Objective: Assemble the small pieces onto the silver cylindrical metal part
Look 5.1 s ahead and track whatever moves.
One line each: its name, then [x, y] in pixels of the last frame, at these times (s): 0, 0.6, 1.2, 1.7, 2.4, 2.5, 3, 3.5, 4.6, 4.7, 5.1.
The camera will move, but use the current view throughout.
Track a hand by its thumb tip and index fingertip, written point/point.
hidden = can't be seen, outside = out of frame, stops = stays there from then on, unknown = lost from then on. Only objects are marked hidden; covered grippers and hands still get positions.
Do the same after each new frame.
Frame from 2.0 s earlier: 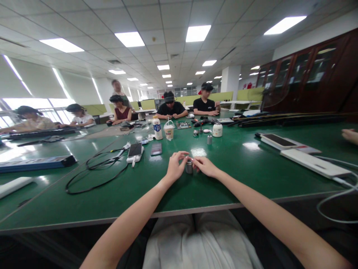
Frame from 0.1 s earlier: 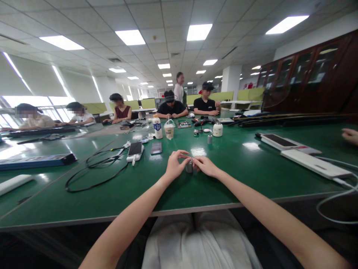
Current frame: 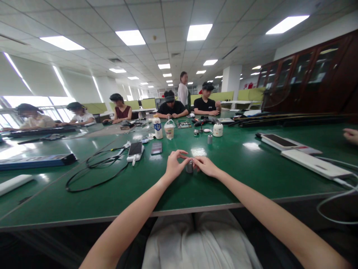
left hand: [190, 158]/[187, 154] [185, 154]/[184, 152] [182, 158]/[181, 155] [188, 157]/[187, 154] [183, 155]/[180, 149] [180, 158]/[178, 153] [186, 156]/[183, 151] [189, 157]/[185, 151] [185, 156]/[182, 151] [187, 156]/[184, 151] [190, 159]/[186, 153]

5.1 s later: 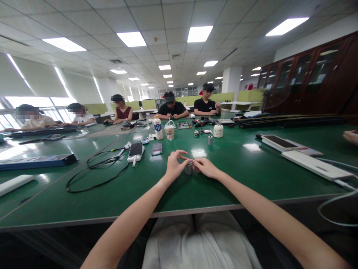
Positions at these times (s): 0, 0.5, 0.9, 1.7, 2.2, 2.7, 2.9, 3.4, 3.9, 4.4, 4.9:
left hand: [190, 159]/[187, 154] [189, 160]/[187, 152] [190, 160]/[187, 152] [181, 164]/[181, 158] [188, 158]/[187, 153] [190, 160]/[188, 155] [190, 160]/[189, 156] [191, 161]/[189, 153] [182, 161]/[179, 156] [186, 156]/[182, 151] [190, 160]/[187, 154]

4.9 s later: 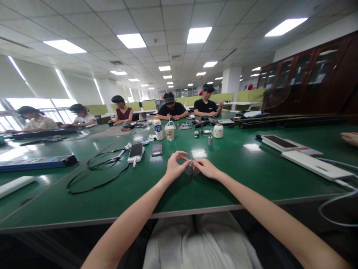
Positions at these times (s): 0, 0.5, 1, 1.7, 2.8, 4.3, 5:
left hand: [190, 161]/[187, 154] [193, 165]/[189, 152] [192, 162]/[188, 154] [180, 164]/[178, 159] [189, 159]/[186, 155] [197, 177]/[193, 164] [194, 172]/[195, 164]
right hand: [191, 162]/[194, 170] [191, 162]/[194, 169] [190, 162]/[194, 170] [190, 162]/[194, 170] [190, 162]/[194, 170] [190, 164]/[190, 164] [200, 161]/[200, 160]

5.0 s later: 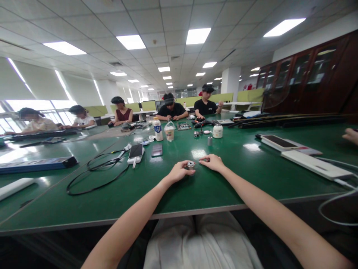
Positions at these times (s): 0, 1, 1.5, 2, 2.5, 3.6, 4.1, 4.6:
right hand: [200, 161]/[200, 161] [191, 160]/[188, 161] [194, 155]/[192, 160] [192, 159]/[193, 155] [198, 161]/[200, 159] [196, 160]/[195, 154] [192, 161]/[191, 155] [191, 160]/[199, 162]

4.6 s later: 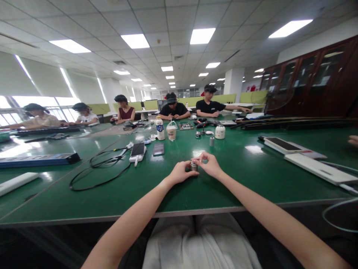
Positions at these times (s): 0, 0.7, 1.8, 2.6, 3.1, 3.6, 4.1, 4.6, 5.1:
right hand: [193, 160]/[201, 162] [200, 152]/[203, 156] [195, 158]/[200, 154] [199, 160]/[201, 155] [193, 160]/[197, 155] [194, 159]/[197, 154] [193, 162]/[198, 154] [199, 158]/[203, 152] [199, 160]/[202, 153]

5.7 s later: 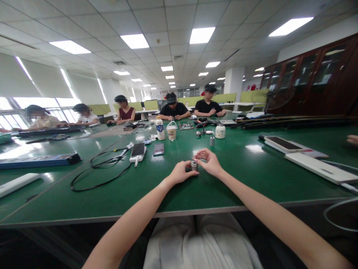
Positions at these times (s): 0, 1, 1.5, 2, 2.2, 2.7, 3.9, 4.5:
right hand: [194, 160]/[198, 155] [193, 163]/[196, 156] [193, 164]/[194, 158] [192, 162]/[196, 156] [194, 158]/[199, 152] [200, 165]/[201, 158] [193, 161]/[196, 160] [197, 154]/[199, 153]

